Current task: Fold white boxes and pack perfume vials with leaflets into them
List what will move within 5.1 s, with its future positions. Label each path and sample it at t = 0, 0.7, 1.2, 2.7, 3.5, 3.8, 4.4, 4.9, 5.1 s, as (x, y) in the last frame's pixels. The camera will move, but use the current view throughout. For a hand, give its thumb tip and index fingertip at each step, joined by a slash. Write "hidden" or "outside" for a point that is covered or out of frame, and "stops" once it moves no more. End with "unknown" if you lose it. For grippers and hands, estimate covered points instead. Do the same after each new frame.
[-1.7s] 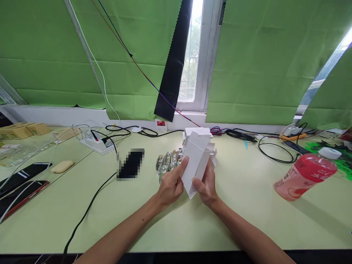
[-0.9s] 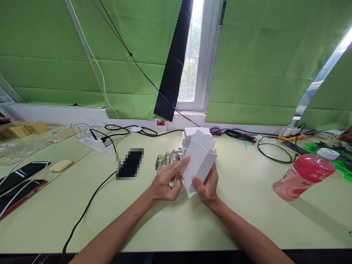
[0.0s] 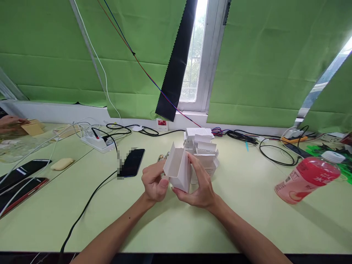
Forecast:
left hand: (168, 177)/(165, 182) (160, 169)/(157, 185) (159, 168)/(156, 186) (178, 186)/(166, 150) (177, 182)/(171, 155) (168, 180)/(171, 153) (164, 177)/(168, 153) (167, 182)/(168, 154) (175, 183)/(170, 153)

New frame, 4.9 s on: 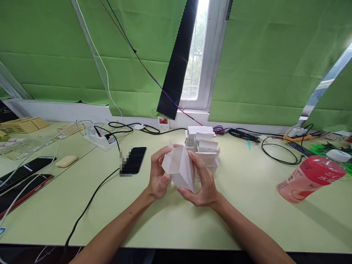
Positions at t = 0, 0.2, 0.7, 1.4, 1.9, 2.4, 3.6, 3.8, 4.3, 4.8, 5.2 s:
white folded cardboard insert: (179, 166) (179, 166) (179, 167) (174, 158) (172, 156) (178, 160) (179, 158) (181, 158) (184, 159) (188, 160) (183, 161)
left hand: (169, 179)/(170, 151) (176, 180)/(172, 151) (178, 179)/(172, 150) (159, 148)/(161, 142) (156, 141)/(160, 143) (164, 143)/(168, 144) (172, 150)/(175, 143) (172, 151)/(174, 144) (171, 153)/(175, 146) (171, 157)/(175, 145) (169, 154)/(174, 145)
right hand: (179, 189)/(193, 154) (180, 188)/(192, 153) (181, 188)/(192, 154) (179, 188)/(189, 152) (186, 180)/(190, 153) (182, 182)/(189, 154) (187, 178)/(191, 158) (189, 178)/(192, 158) (194, 178)/(200, 158) (200, 176)/(207, 159) (194, 178)/(197, 162)

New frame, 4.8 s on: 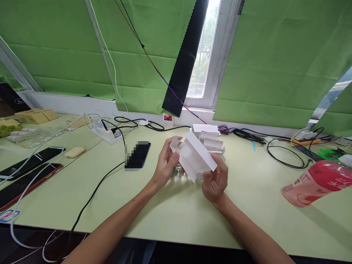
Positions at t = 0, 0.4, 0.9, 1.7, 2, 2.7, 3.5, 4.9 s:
white folded cardboard insert: (195, 156) (190, 156) (187, 156) (186, 156) stops
right hand: (206, 173)/(215, 156) (200, 174)/(205, 158) (197, 177)/(200, 159) (193, 175)/(198, 159) (193, 175)/(198, 159) (191, 175)/(196, 157) (192, 173)/(195, 157) (193, 171)/(196, 155)

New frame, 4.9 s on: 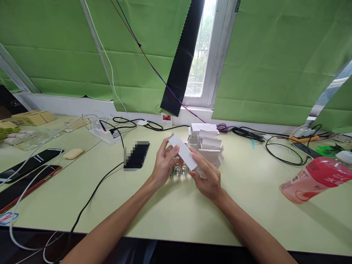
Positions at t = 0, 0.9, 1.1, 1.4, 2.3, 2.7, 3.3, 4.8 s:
white folded cardboard insert: (183, 153) (184, 152) (185, 154) (188, 158) (187, 158) (186, 156) (187, 155) (194, 163)
white cardboard box with lid: (211, 159) (211, 159) (211, 159) (211, 159) (208, 168) (213, 170) (210, 175) (209, 176)
left hand: (179, 146)/(178, 138) (177, 145)/(177, 138) (179, 147)/(177, 138) (182, 153)/(177, 138) (181, 154)/(176, 138) (179, 150)/(177, 138) (181, 149)/(178, 138) (192, 170)/(190, 144)
right hand: (191, 170)/(193, 154) (209, 170)/(216, 152) (221, 158)/(228, 148) (214, 156)/(214, 146) (206, 155)/(204, 159) (211, 158)/(210, 164) (208, 164)/(203, 155) (207, 169)/(201, 164)

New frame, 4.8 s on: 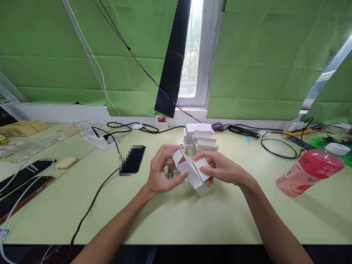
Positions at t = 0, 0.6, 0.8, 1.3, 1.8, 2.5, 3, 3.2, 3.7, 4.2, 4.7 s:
white folded cardboard insert: (186, 166) (185, 167) (186, 167) (185, 168) (187, 168) (189, 168) (191, 168) (192, 169) (193, 169) (196, 170) (198, 173)
left hand: (185, 173)/(181, 148) (184, 173)/(179, 147) (185, 174)/(180, 149) (184, 174)/(180, 149) (187, 176)/(184, 152) (192, 181)/(186, 159) (196, 184)/(187, 163) (196, 184)/(186, 164) (197, 186)/(187, 164) (200, 190)/(190, 166) (200, 187)/(192, 167)
right hand: (200, 172)/(195, 166) (199, 172)/(196, 166) (198, 172)/(197, 166) (198, 171)/(197, 165) (198, 172)/(197, 165) (199, 172)/(199, 165) (201, 172)/(200, 165) (199, 168)/(201, 165) (195, 165)/(205, 171) (198, 166)/(210, 172) (198, 168)/(209, 172)

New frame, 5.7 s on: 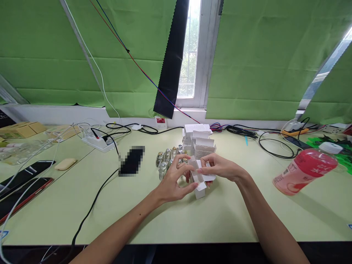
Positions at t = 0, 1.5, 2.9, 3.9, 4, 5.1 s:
white folded cardboard insert: (196, 174) (196, 173) (193, 171) (195, 158) (195, 157) hidden
white cardboard box with lid: (200, 180) (201, 179) (198, 179) (199, 172) (199, 171) (187, 163)
left hand: (197, 184)/(196, 174) (200, 191)/(201, 176) (200, 191)/(185, 155) (201, 184)/(186, 155) (201, 184)/(186, 155) (194, 177)/(183, 154)
right hand: (196, 171)/(209, 173) (203, 173)/(210, 169) (201, 157)/(208, 169) (218, 143)/(208, 144) (217, 149)/(205, 149) (192, 168)/(186, 146)

